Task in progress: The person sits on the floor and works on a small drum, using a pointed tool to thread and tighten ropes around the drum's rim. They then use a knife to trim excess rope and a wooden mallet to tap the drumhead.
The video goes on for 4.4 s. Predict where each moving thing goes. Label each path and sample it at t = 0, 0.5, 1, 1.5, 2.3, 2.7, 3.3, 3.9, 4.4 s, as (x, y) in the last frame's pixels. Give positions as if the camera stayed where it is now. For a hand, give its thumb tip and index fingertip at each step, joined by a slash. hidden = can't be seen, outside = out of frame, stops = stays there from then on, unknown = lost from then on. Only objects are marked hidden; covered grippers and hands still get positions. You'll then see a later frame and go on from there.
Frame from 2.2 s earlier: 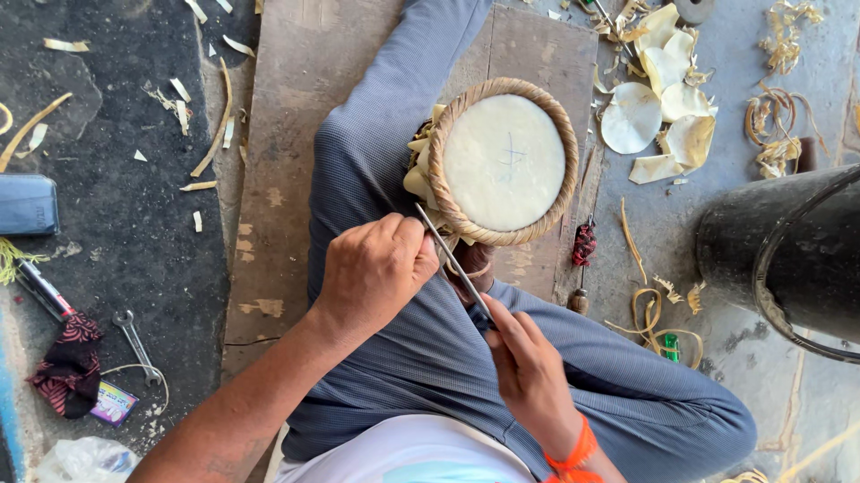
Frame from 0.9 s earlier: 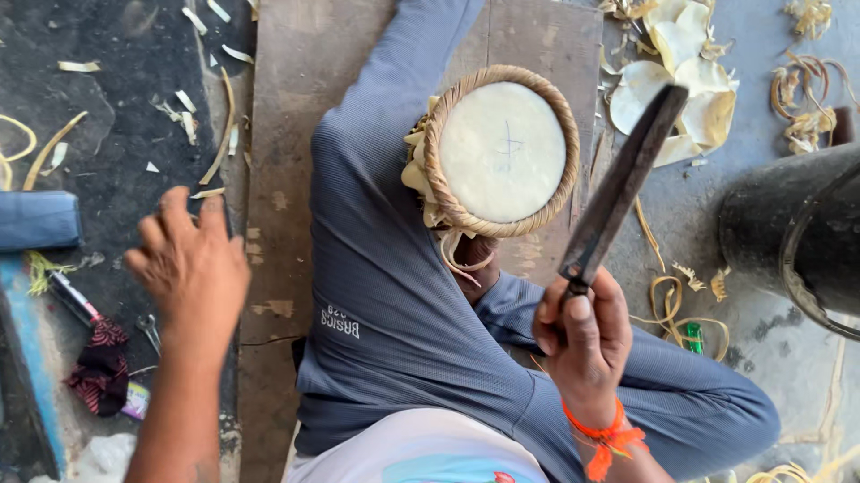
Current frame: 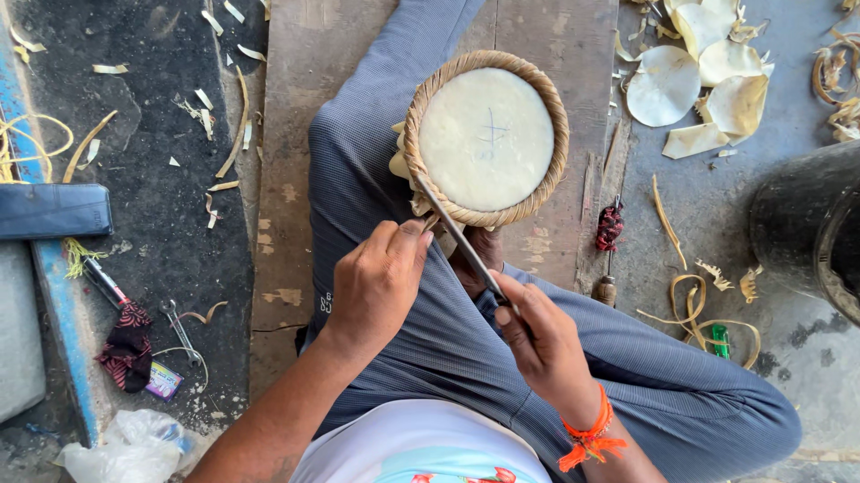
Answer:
small drum with braided rim: (485, 140) (485, 140) (485, 140) (485, 140) (533, 125) (519, 118) (515, 119) (500, 156) (518, 148)
long dark knife: (465, 247) (443, 243) (372, 254) (635, 204) (636, 226) (626, 223) (628, 215) (625, 211) (647, 222)
left hand: (429, 238)/(418, 227) (427, 243)/(412, 242) (430, 317)/(422, 310) (345, 174)/(315, 138) (558, 50)/(559, 27) (535, 138)/(508, 111) (543, 133)/(517, 119) (508, 178)/(497, 160) (520, 169)/(522, 141)
right hand: (499, 313)/(494, 275) (478, 308)/(475, 274) (423, 324)/(422, 307) (612, 286)/(605, 257) (606, 288)/(604, 264) (600, 282)/(595, 259) (600, 275)/(597, 252) (602, 276)/(604, 245) (642, 274)/(626, 264)

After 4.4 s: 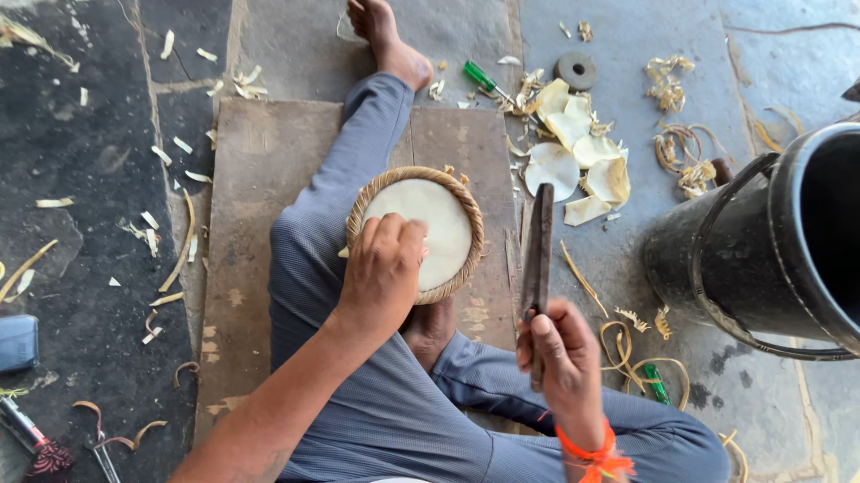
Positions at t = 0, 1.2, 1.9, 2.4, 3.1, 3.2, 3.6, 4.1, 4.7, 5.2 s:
small drum with braided rim: (417, 235) (410, 208) (409, 249) (407, 264) (411, 253) (410, 252) (414, 241) (419, 235) (420, 206) (397, 245)
long dark knife: (536, 275) (449, 259) (485, 201) (485, 234) (443, 257) (442, 257) (446, 262) (445, 282) (493, 172) (470, 187)
left hand: (424, 250)/(421, 228) (428, 240)/(423, 232) (428, 272)/(422, 268) (426, 256)/(417, 257) (426, 261)/(421, 259) (426, 260)/(421, 260) (427, 260)/(422, 260) (427, 263)/(419, 264) (431, 204)/(423, 184) (421, 229)/(403, 203)
right hand: (543, 320)/(530, 313) (468, 308)/(461, 256) (496, 216)/(495, 177) (510, 279)/(504, 228) (497, 304)/(463, 260) (495, 304)/(462, 259) (497, 309)/(469, 267) (458, 331)/(458, 288) (487, 195)/(505, 161) (467, 207)/(482, 165)

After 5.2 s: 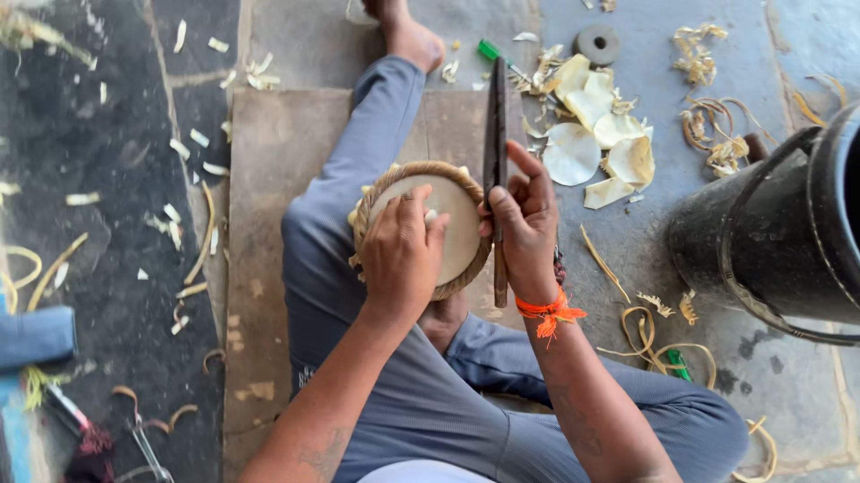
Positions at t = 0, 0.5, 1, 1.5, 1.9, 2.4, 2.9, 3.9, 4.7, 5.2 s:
small drum with braided rim: (426, 231) (433, 221) (432, 215) (431, 212) (432, 217) (438, 179) (427, 220) (434, 224) stops
long dark knife: (497, 168) (464, 203) (460, 210) (467, 231) (467, 270) (522, 155) (489, 139) (449, 217) (475, 240) (477, 265)
left hand: (446, 212)/(428, 184) (443, 215)/(433, 216) (444, 215)/(439, 208) (438, 218)/(439, 212) (442, 223)/(441, 221) (450, 142)/(442, 137) (444, 234)/(426, 219) (441, 228)/(434, 219) (446, 233)/(440, 224) (446, 235)/(441, 229)
right hand: (494, 190)/(510, 144) (520, 252)/(487, 202) (521, 263)/(484, 212) (498, 288)/(482, 241) (471, 315)/(477, 268) (509, 184)/(535, 148) (487, 167)/(504, 122) (525, 264)/(476, 214) (515, 295)/(494, 249) (485, 311)/(487, 270)

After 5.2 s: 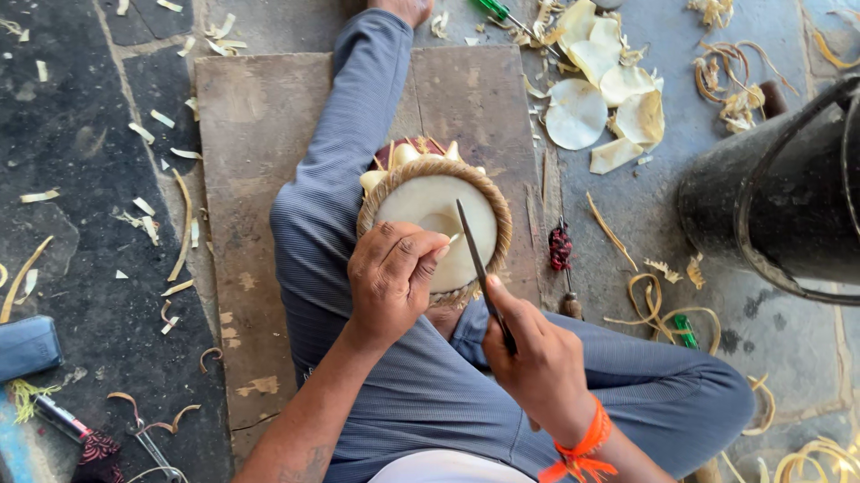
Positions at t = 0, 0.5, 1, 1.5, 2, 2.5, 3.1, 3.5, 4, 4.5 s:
small drum with braided rim: (435, 229) (443, 229) (437, 231) (426, 238) (431, 236) (430, 230) (429, 229) (432, 231) (441, 180) (429, 231)
long dark knife: (480, 268) (509, 248) (496, 133) (486, 138) (463, 222) (458, 224) (471, 241) (472, 265) (524, 155) (503, 176)
left hand: (445, 243)/(439, 237) (444, 210)/(438, 209) (438, 238)/(432, 239) (441, 231)/(430, 198) (440, 230)/(433, 223) (436, 229)/(432, 221) (437, 235)/(438, 227) (443, 240)/(441, 235) (451, 148)/(443, 145) (432, 242)/(424, 239)
right hand: (492, 316)/(491, 275) (500, 278)/(522, 233) (503, 163)/(516, 111) (487, 176)/(496, 125) (535, 277)/(492, 228) (528, 278)/(486, 230) (512, 302)/(493, 256) (490, 325)/(485, 281) (514, 191)/(539, 149) (503, 207)/(517, 160)

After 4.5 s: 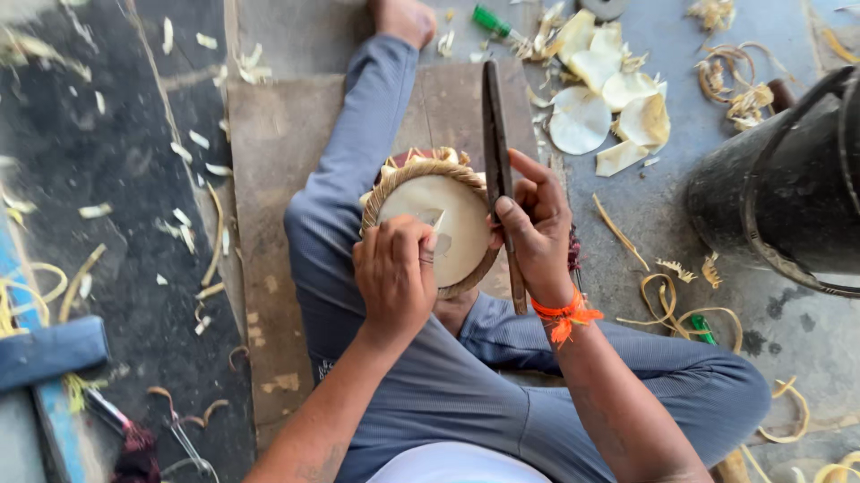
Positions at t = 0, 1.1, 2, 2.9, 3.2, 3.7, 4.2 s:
small drum with braided rim: (431, 228) (435, 226) (436, 222) (444, 221) (439, 175) (440, 218) (436, 220)
long dark knife: (499, 172) (476, 209) (477, 236) (485, 274) (513, 128) (507, 160) (460, 199)
left hand: (434, 237)/(426, 235) (444, 223)/(441, 214) (447, 224)/(444, 224) (450, 213)/(447, 211) (436, 146)/(423, 134) (439, 207)/(437, 173) (442, 217)/(439, 208)
right hand: (500, 201)/(512, 156) (529, 258)/(503, 216) (523, 292)/(500, 249) (484, 306)/(502, 262) (512, 152)/(525, 108) (510, 189)/(518, 141) (526, 248)/(489, 201)

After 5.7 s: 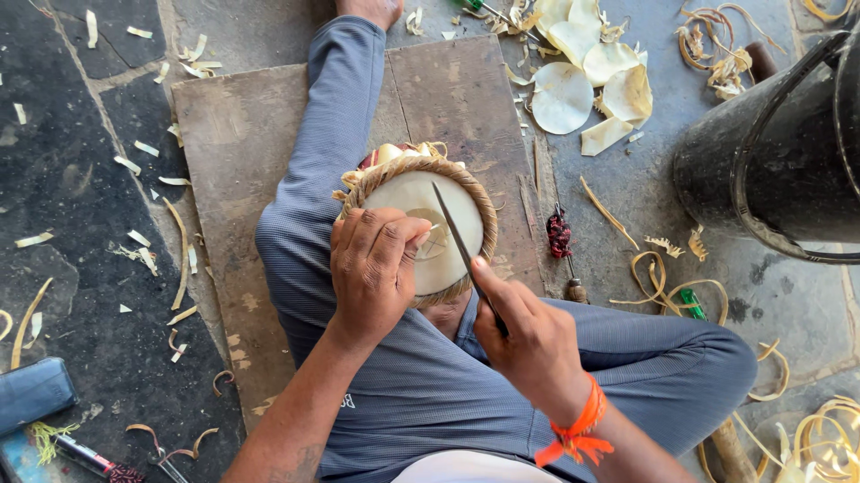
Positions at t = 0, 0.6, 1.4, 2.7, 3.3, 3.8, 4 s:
small drum with braided rim: (419, 228) (430, 220) (407, 217) (415, 209) stops
long dark knife: (464, 252) (476, 274) (484, 135) (437, 193) (447, 204) (455, 219) (461, 237)
left hand: (425, 229)/(424, 223) (423, 220)/(433, 214) (387, 198)/(388, 178) (418, 208)/(415, 191) (418, 210)/(416, 195) stops
right hand: (487, 305)/(478, 260) (474, 309)/(496, 260) (482, 165)/(494, 112) (509, 248)/(464, 196) (504, 268)/(472, 220) (489, 279)/(473, 236) (490, 295)/(477, 248)

